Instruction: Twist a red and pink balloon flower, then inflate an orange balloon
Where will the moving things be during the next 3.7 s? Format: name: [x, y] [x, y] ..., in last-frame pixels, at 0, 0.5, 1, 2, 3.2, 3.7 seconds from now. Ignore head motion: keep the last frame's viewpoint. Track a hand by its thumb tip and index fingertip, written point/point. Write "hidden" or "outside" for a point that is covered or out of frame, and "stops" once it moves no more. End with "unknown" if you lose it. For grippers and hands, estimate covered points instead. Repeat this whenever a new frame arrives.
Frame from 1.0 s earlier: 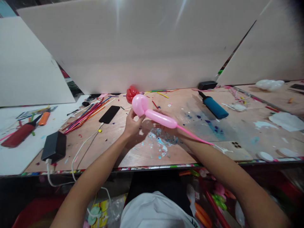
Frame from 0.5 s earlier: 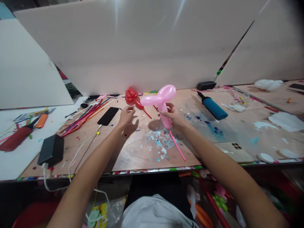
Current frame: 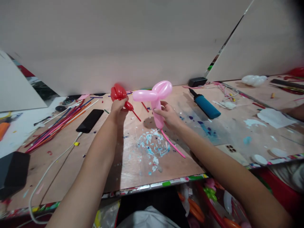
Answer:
pink twisted balloon: [155, 98] [152, 96] [137, 115] [131, 127] [133, 123] [133, 122]
red balloon flower: [119, 94] [125, 74] [122, 93] [108, 86] [102, 89] [108, 88]
left hand: [128, 99]/[126, 99] [130, 101]/[130, 98] [130, 115]/[131, 118] [118, 111]/[120, 111] [125, 117]/[123, 115] [126, 119]/[124, 116]
right hand: [154, 109]/[155, 103] [150, 108]/[152, 102] [135, 129]/[137, 118] [134, 139]/[131, 126] [134, 131]/[133, 120] [134, 131]/[134, 120]

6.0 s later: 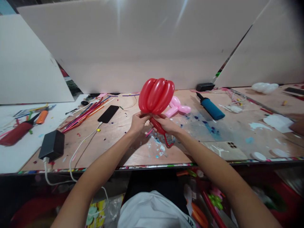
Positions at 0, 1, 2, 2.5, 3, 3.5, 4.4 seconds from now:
red balloon flower: [156, 97] [142, 96] [149, 97] [144, 93] [146, 93] [146, 107] [133, 113]
left hand: [153, 115]/[151, 114] [151, 111]/[148, 114] [149, 111]/[148, 112] [148, 110]/[147, 111] [150, 110]/[148, 112] [152, 114]/[152, 118] [155, 123]/[157, 115]
right hand: [152, 114]/[151, 120] [150, 114]/[151, 120] [149, 114]/[157, 124] [149, 117]/[149, 123] [152, 115]/[155, 122] [156, 112]/[163, 119] [155, 119]/[155, 122]

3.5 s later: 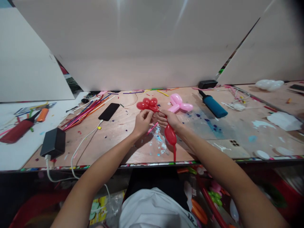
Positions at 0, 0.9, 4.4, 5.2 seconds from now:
red balloon flower: [148, 104] [134, 111] [129, 100] [129, 101]
left hand: [153, 112]/[154, 115] [157, 121]/[159, 112] [140, 109]/[140, 113] [140, 111]/[140, 114]
right hand: [157, 110]/[165, 117] [156, 117]/[157, 120] [151, 121]/[150, 126] [151, 121]/[150, 128]

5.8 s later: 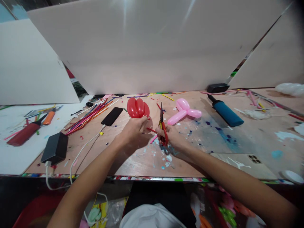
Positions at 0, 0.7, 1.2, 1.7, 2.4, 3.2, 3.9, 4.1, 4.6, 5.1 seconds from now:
red balloon flower: [138, 108] [144, 113] [133, 107] [135, 108] [138, 110] [145, 116] [137, 112] [142, 112] [141, 113] [154, 130]
red and yellow scissors: [162, 127] [168, 124] [234, 111] [263, 134] stops
left hand: [147, 123]/[145, 127] [152, 132]/[152, 132] [144, 124]/[142, 126] unknown
right hand: [154, 129]/[159, 134] [157, 126]/[161, 129] [228, 115]/[235, 117] [182, 123]/[183, 125] [159, 117]/[160, 125] [156, 118]/[160, 126] [167, 109]/[174, 117] [152, 125]/[156, 126] [154, 124]/[156, 131] [156, 116]/[157, 121]

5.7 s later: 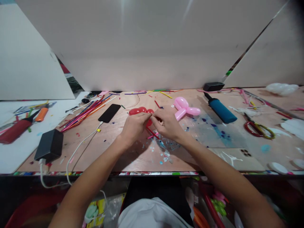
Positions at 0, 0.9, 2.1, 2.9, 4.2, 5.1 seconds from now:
red balloon flower: [143, 113] [154, 118] [153, 120] [151, 128] [153, 121] [150, 122]
left hand: [149, 119]/[153, 118] [152, 113]/[154, 121] [146, 110]/[145, 119] [148, 111]/[145, 122] [154, 120]/[156, 120] [151, 117]/[156, 116]
right hand: [151, 119]/[151, 124] [152, 117]/[151, 117] [154, 118]/[151, 114] [147, 128]/[141, 126] [156, 118]/[153, 118] [156, 120]/[149, 119]

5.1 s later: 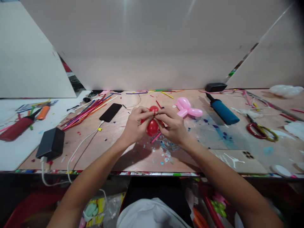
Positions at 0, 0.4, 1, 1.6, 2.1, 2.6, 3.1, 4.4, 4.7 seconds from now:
red balloon flower: [152, 122] [152, 117] [160, 130] [160, 131] [170, 154] [180, 165] [156, 145] [155, 133] [166, 134]
left hand: [153, 117]/[158, 116] [152, 117]/[154, 116] [155, 118]/[162, 116] [156, 117]/[157, 114] [161, 118]/[164, 118] [163, 123]/[161, 127] [161, 121]/[164, 120] [154, 74]/[150, 81] [172, 87]/[167, 92]
right hand: [157, 120]/[151, 119] [153, 118]/[151, 119] [156, 115]/[154, 115] [161, 115]/[162, 121] [160, 125]/[163, 129] [155, 125]/[165, 133] [160, 119]/[158, 127] [165, 111]/[165, 117] [168, 108]/[166, 113]

